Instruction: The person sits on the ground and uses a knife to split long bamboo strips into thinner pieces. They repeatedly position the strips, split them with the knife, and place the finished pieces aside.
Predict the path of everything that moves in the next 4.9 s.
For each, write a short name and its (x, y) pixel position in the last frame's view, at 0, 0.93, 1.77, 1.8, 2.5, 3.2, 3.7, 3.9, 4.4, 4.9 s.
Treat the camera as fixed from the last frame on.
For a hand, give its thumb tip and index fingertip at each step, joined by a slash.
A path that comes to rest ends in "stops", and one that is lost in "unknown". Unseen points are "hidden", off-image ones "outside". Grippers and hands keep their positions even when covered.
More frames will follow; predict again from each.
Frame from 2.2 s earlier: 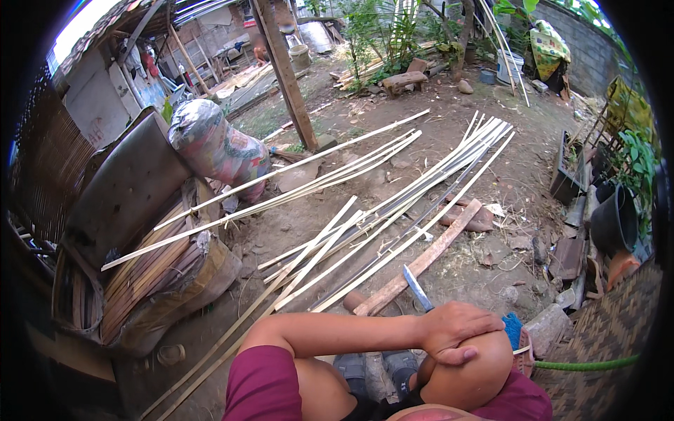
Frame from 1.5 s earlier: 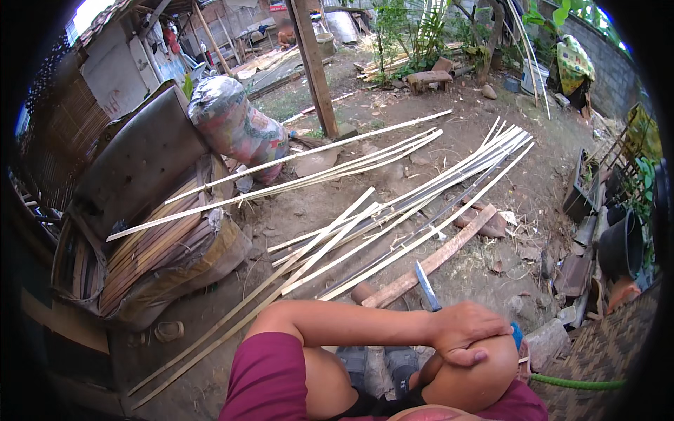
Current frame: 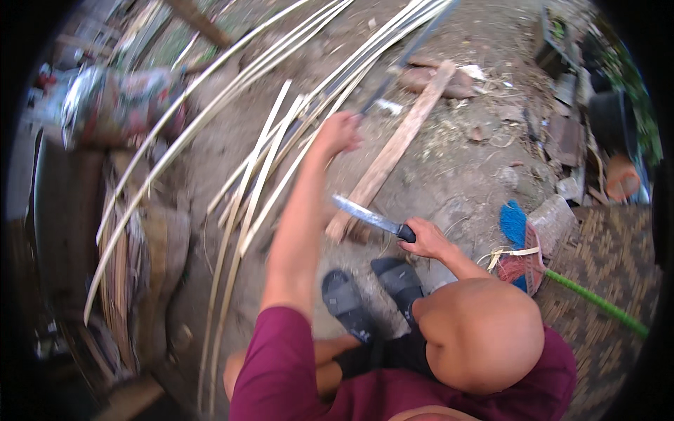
knife with black handle: (374, 218) (351, 217) (361, 194) (349, 229) (346, 215) (339, 240) (330, 277) (328, 215) (368, 223) (421, 165)
single bamboo strip with one dark side: (384, 86) (408, 132) (408, 127) (411, 129) (411, 134) (410, 134) (411, 135) (396, 149) (392, 146) (412, 146)
left hand: (362, 121)/(361, 124) (406, 143)/(401, 141) (406, 137)/(401, 146) (407, 137)/(403, 146) (404, 142)/(402, 148) (402, 144)/(402, 148) (403, 142)/(403, 148) (383, 155)/(382, 158) (311, 253)/(312, 260) (315, 249)/(317, 259)
right hand: (401, 243)/(406, 226) (385, 247)/(385, 252) (383, 251)/(381, 256) (380, 260)/(380, 266) (376, 272)/(378, 280) (379, 266)/(381, 270) (376, 285)/(379, 287) (374, 255)/(376, 258) (400, 241)/(397, 222) (420, 196)/(424, 188)

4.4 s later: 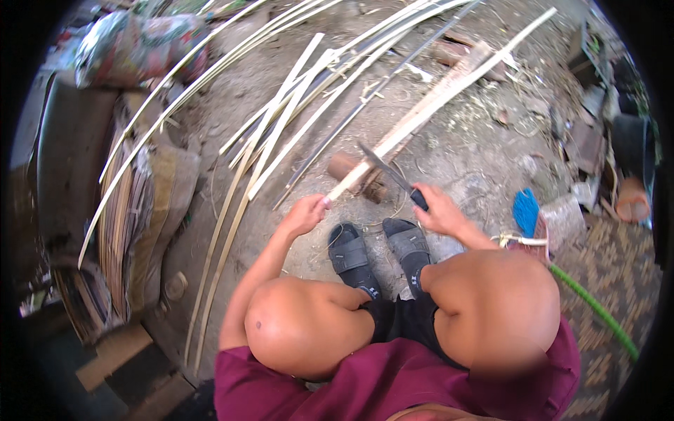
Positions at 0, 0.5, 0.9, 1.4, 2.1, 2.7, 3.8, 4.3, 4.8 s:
knife with black handle: (395, 177) (456, 134) (441, 139) (415, 158) (369, 179) (475, 134) (500, 114) (369, 179) (446, 132)
single bamboo strip with one dark side: (432, 107) (451, 113) (436, 116) (433, 122) (384, 146) (386, 156) (371, 171) (350, 168) (356, 180)
left hand: (329, 198)/(329, 206) (334, 195)/(334, 206) (314, 208)/(312, 223) (300, 224)/(297, 239) (310, 205)/(308, 217) (320, 211)/(316, 213) (318, 218)/(315, 224) (314, 213)/(310, 229) (321, 216)/(321, 229)
right hand: (424, 203)/(425, 183) (451, 164)/(455, 157) (445, 171)/(449, 160) (443, 171)/(445, 161) (416, 188)/(416, 175) (477, 160)/(480, 159) (489, 139)/(491, 139) (409, 192)/(410, 183) (447, 159)/(450, 152)

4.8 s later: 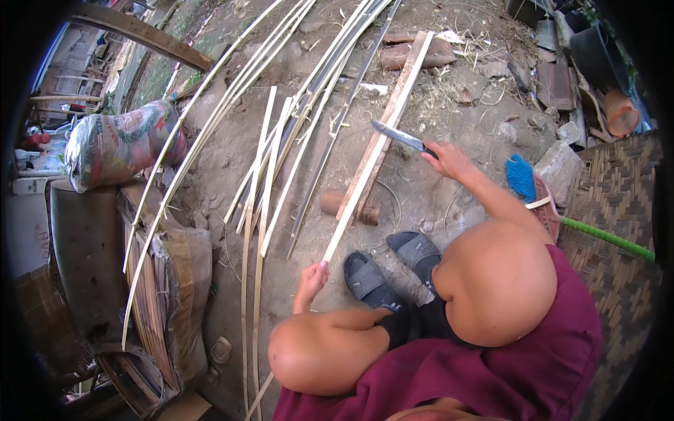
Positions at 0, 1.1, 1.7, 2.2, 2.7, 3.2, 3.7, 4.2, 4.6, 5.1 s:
knife with black handle: (405, 139) (371, 191) (373, 171) (392, 160) (400, 150) (401, 144) (407, 142) (412, 151) (403, 159) (409, 157)
single bamboo strip with one dark side: (345, 216) (336, 234) (332, 248) (330, 250) (338, 234) (327, 256) (270, 240) (231, 216) (238, 230) (238, 230)
thin tied bundle of dark bamboo strips: (337, 126) (337, 126) (337, 126) (337, 126) (337, 126) (337, 126) (337, 126) (337, 126) (337, 126) (348, 96)
left hand: (326, 259)/(331, 270) (337, 246)/(331, 249) (326, 261)/(327, 269) (321, 267)/(317, 271) (332, 238)/(334, 253) (320, 260)/(324, 278) (272, 242)/(280, 250) (258, 177)/(251, 171) (303, 205)/(296, 202) (293, 199)/(285, 200)
right hand: (416, 164)/(417, 155) (411, 190)/(408, 176) (400, 186)/(401, 180) (406, 177)/(406, 166) (415, 171)/(415, 158) (414, 171)/(416, 161) (424, 161)/(426, 151) (426, 175)/(429, 158) (421, 182)/(424, 164) (422, 183)/(426, 164)

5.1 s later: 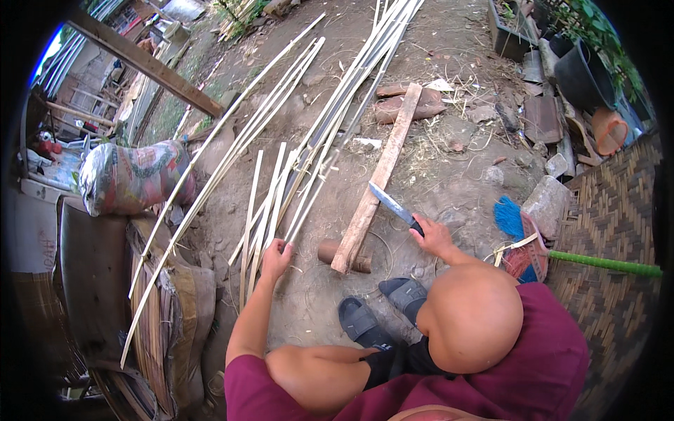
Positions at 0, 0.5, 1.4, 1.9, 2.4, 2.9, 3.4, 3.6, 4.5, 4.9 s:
knife with black handle: (397, 208) (393, 207) (378, 225) (411, 222) (409, 226) (404, 227) (412, 236) stops
thin tied bundle of dark bamboo strips: (332, 163) (349, 171) (360, 179) (355, 186) stops
bunch of flat pale bamboo strips: (258, 255) (258, 255) (258, 255) (258, 255) (258, 255) (206, 311) (224, 218) (241, 183) (240, 254) (288, 214)
left hand: (290, 249)/(283, 249) (302, 252)/(300, 258) (318, 253)/(321, 264) (306, 257)/(302, 260) (268, 310)/(239, 298) (238, 309)/(229, 311) (237, 215)/(230, 218) (261, 139)/(246, 145) (259, 354)/(233, 344) (241, 375)/(217, 366)
right hand: (411, 232)/(414, 215) (409, 231)/(415, 212) (402, 244)/(402, 227) (428, 241)/(432, 227) (425, 245)/(432, 230) (424, 249)/(429, 234) (383, 199)/(376, 177) (306, 247)/(302, 218) (235, 92)/(236, 135) (344, 36)/(328, 47)

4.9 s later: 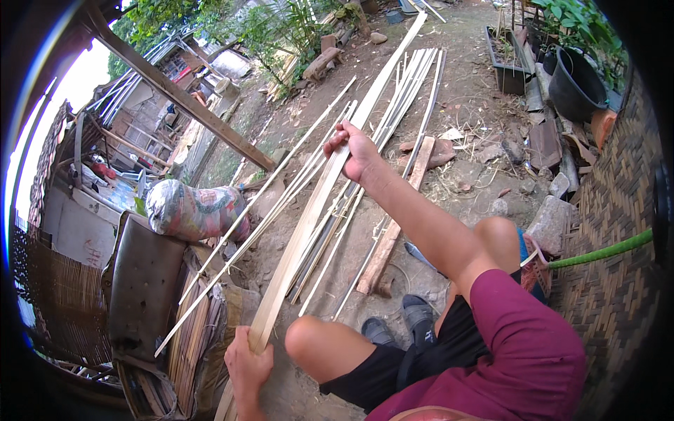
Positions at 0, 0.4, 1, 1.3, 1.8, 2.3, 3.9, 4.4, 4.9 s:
bunch of flat pale bamboo strips: (311, 216) (303, 223) (308, 249) (310, 237) (325, 246) (319, 252) (372, 208) (377, 198) (399, 239)
left hand: (268, 342)/(252, 331) (302, 263)/(291, 253) (286, 328)/(234, 305) (288, 301)/(272, 298) (307, 280)/(295, 275) (309, 277)/(294, 277) (333, 292)/(292, 254) (350, 342)/(331, 317) (381, 350)/(389, 343)
right hand: (348, 117)/(339, 126) (304, 214)/(292, 210) (332, 131)/(329, 139) (347, 123)/(338, 133) (353, 212)/(359, 224) (343, 229)/(345, 234) (377, 153)/(375, 156) (375, 155)/(374, 160) (401, 183)/(396, 191)

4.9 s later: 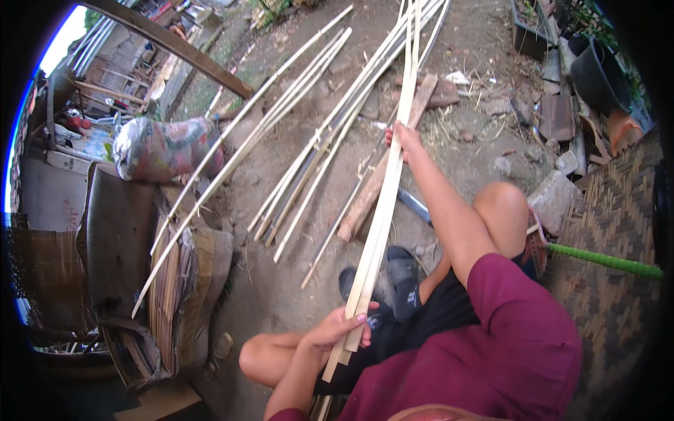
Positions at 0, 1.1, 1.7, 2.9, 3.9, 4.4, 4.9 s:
bunch of flat pale bamboo strips: (392, 184) (376, 171) (373, 177) (325, 225) (311, 217) (300, 199) (328, 196)
left hand: (365, 317)/(373, 305) (345, 300)/(336, 298) (345, 303)/(336, 299) (221, 340)/(215, 317) (252, 299)/(259, 302) (228, 300)/(231, 297) (259, 381)/(256, 384)
right hand: (398, 120)/(391, 127) (378, 147)/(381, 146) (375, 136)/(375, 135) (295, 304)/(292, 297) (290, 305)/(307, 295) (298, 228)/(292, 231) (347, 124)/(339, 138)

